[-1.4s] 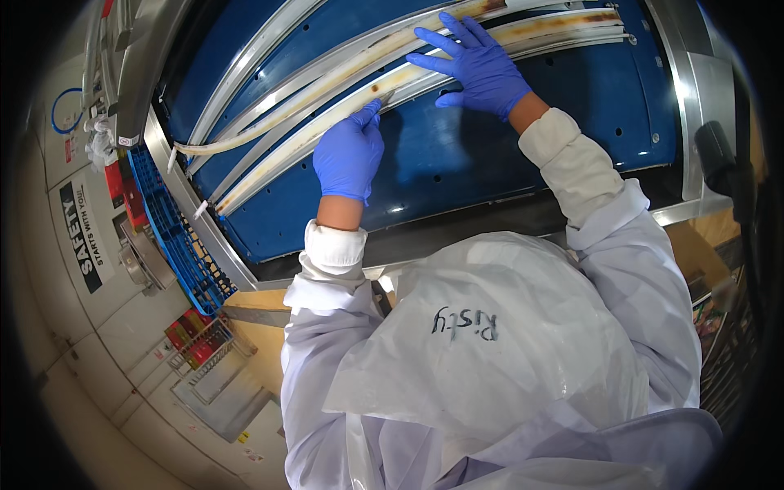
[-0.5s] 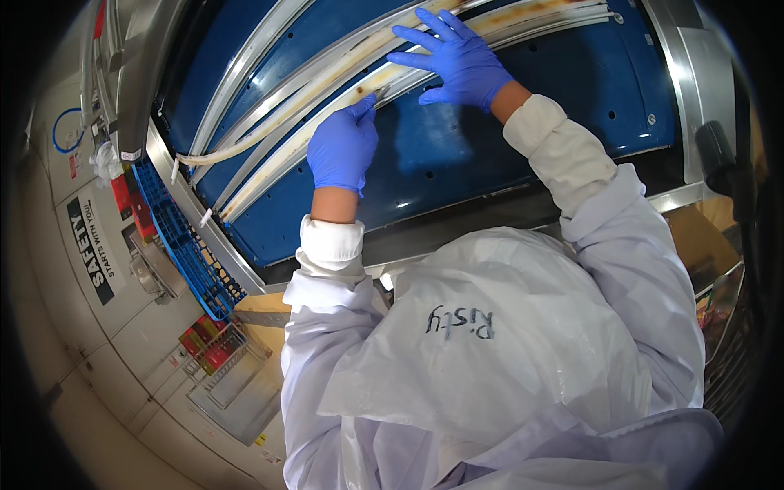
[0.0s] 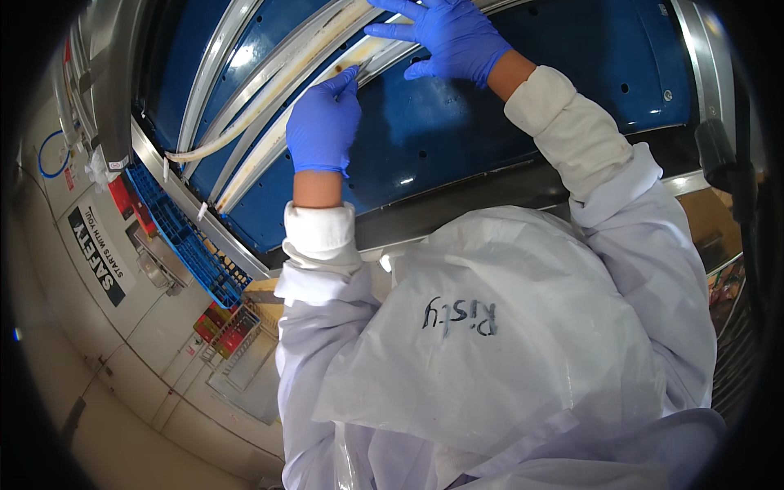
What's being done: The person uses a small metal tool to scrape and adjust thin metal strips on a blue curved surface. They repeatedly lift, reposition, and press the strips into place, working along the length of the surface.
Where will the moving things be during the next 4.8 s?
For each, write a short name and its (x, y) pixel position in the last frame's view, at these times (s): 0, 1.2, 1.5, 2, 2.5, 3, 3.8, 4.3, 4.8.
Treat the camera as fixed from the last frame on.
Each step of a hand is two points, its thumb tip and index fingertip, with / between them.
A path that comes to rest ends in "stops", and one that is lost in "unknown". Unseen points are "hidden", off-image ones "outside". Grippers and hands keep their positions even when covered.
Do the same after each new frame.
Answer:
small metal tool: (363, 67) (374, 62) (377, 58) (379, 53) (389, 48) (392, 46) (399, 42) (401, 42) (335, 126)
left hand: (354, 83)/(350, 76) (366, 80)/(361, 71) (368, 76)/(363, 67) (372, 69)/(366, 60) (381, 66)/(376, 55) (385, 59)/(379, 49) (391, 57)/(386, 45) (392, 55)/(387, 45) (331, 147)/(327, 126)

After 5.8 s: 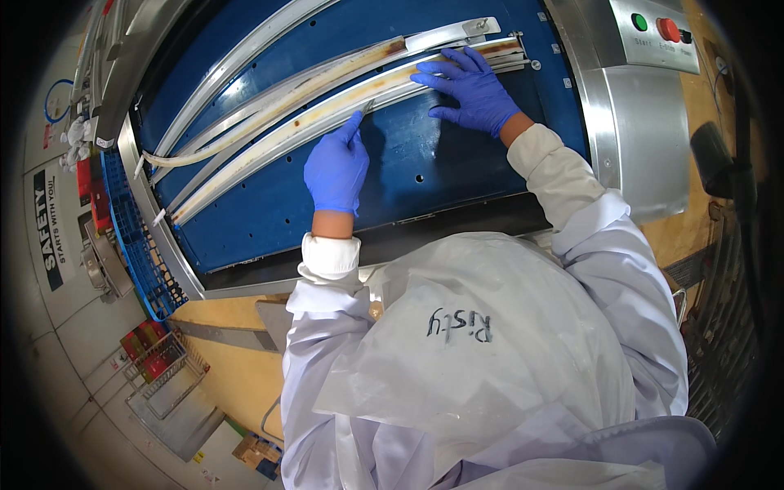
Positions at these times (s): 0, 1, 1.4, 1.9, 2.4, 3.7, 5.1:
small metal tool: (365, 110) (377, 98) (382, 97) (391, 93) (400, 90) (422, 80) (433, 77)
left hand: (355, 132)/(357, 117) (369, 111)/(368, 103) (376, 109)/(373, 101) (383, 105)/(381, 97) (393, 102)/(390, 95) (417, 91)/(413, 83) (425, 89)/(422, 79)
right hand: (433, 112)/(416, 75) (429, 114)/(412, 80) (428, 114)/(410, 79) (427, 115)/(409, 79) (424, 112)/(414, 70) (448, 97)/(444, 62) (477, 91)/(472, 61)

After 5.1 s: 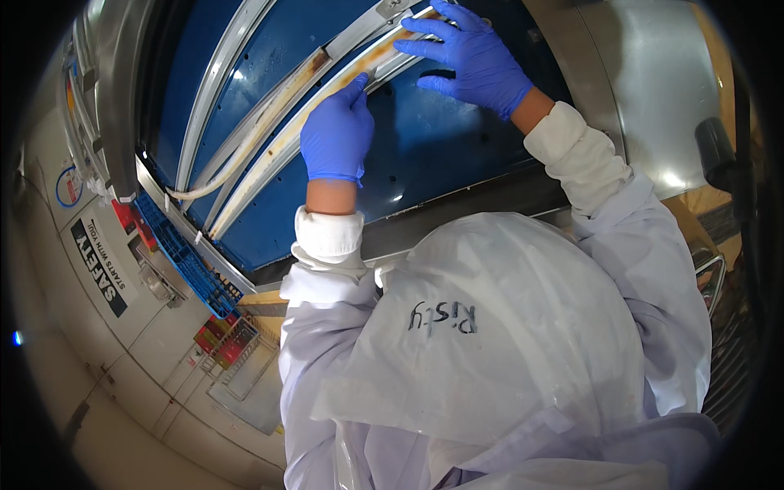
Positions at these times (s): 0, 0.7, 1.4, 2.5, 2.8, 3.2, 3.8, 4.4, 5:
small metal tool: (370, 76) (381, 71) (388, 61) (396, 54) (403, 49) (406, 48) (404, 43) (400, 51) (335, 111)
left hand: (363, 94)/(361, 81) (371, 92)/(371, 79) (382, 80)/(380, 67) (390, 68)/(387, 57) (395, 63)/(392, 53) (399, 64)/(396, 55) (397, 59)/(393, 50) (393, 65)/(388, 56) (345, 142)/(328, 114)
right hand: (425, 74)/(405, 44) (425, 74)/(403, 43) (424, 74)/(405, 38) (438, 62)/(426, 24) (440, 58)/(425, 22) (439, 60)/(425, 21) (435, 59)/(423, 21) (432, 58)/(419, 21) (447, 79)/(449, 50)

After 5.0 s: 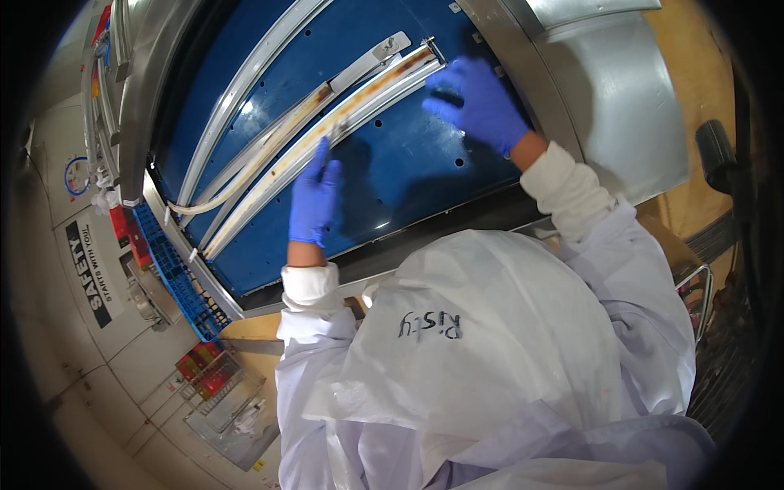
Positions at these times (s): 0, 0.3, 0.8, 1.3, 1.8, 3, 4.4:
small metal tool: (333, 137) (421, 113) (447, 60) (444, 61) (446, 57) (462, 53) (448, 60)
left hand: (339, 164)/(327, 140) (431, 174)/(426, 132) (371, 229)/(371, 212) (366, 258)/(362, 244) (376, 261)/(374, 244) stops
right hand: (426, 112)/(429, 87) (428, 137)/(423, 128) (470, 70)/(453, 57) (462, 68)/(455, 59) (458, 65)/(460, 62) (476, 58)/(468, 51) (458, 68)/(455, 59)

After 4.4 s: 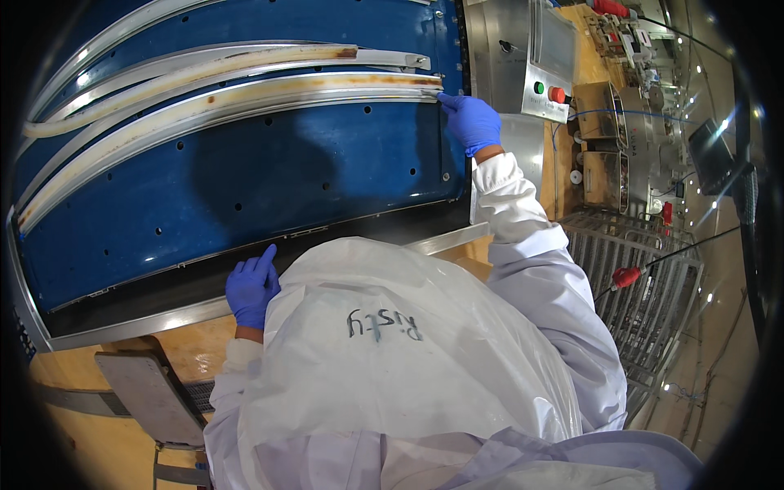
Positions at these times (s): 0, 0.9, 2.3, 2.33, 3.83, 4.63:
small metal tool: (437, 96) (442, 95) (451, 102) (451, 102) (405, 104) (414, 88)
left hand: (267, 271)/(271, 245) (271, 277)/(272, 248) (268, 283)/(270, 253) (268, 283)/(270, 253) (389, 117)/(403, 93) (400, 95)/(407, 85)
right hand: (444, 105)/(440, 98) (450, 102)/(444, 95) (462, 112)/(460, 104) (462, 111)/(460, 105) (429, 150)/(437, 125) (411, 126)/(408, 110)

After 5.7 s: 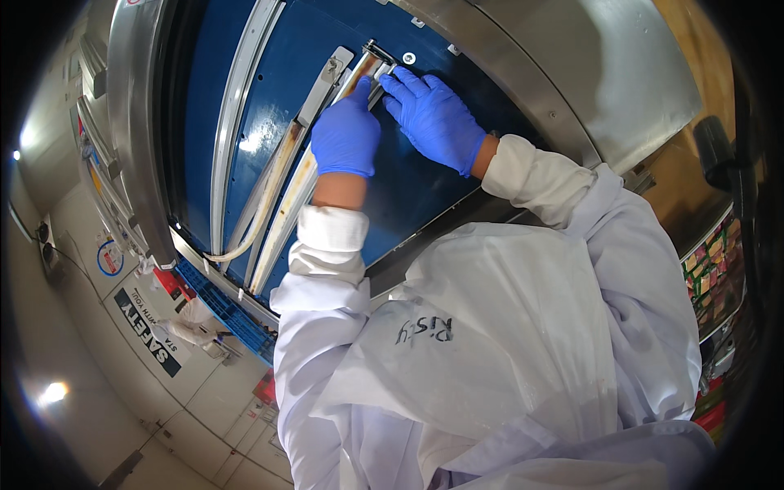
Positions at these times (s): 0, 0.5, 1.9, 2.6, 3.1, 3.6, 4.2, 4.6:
small metal tool: (372, 80) (362, 94) (374, 81) (340, 277) (351, 300) (346, 319) (343, 311) (338, 306)
thin flat metal strip: (281, 185) (281, 185) (281, 185) (281, 185) (281, 185) (270, 204) (264, 210) (313, 216)
left hand: (361, 105)/(364, 84) (352, 116)/(355, 95) (366, 102)/(366, 82) (346, 284)/(335, 274) (355, 305)/(346, 294) (348, 322)/(342, 313) (346, 315)/(339, 305) (342, 312)/(335, 302)
right hand: (404, 113)/(393, 97) (405, 115)/(390, 92) (400, 111)/(393, 95) (308, 160)/(289, 144) (287, 221)/(275, 220) (271, 215)/(262, 207) (256, 229)/(253, 227) (332, 224)/(326, 223)

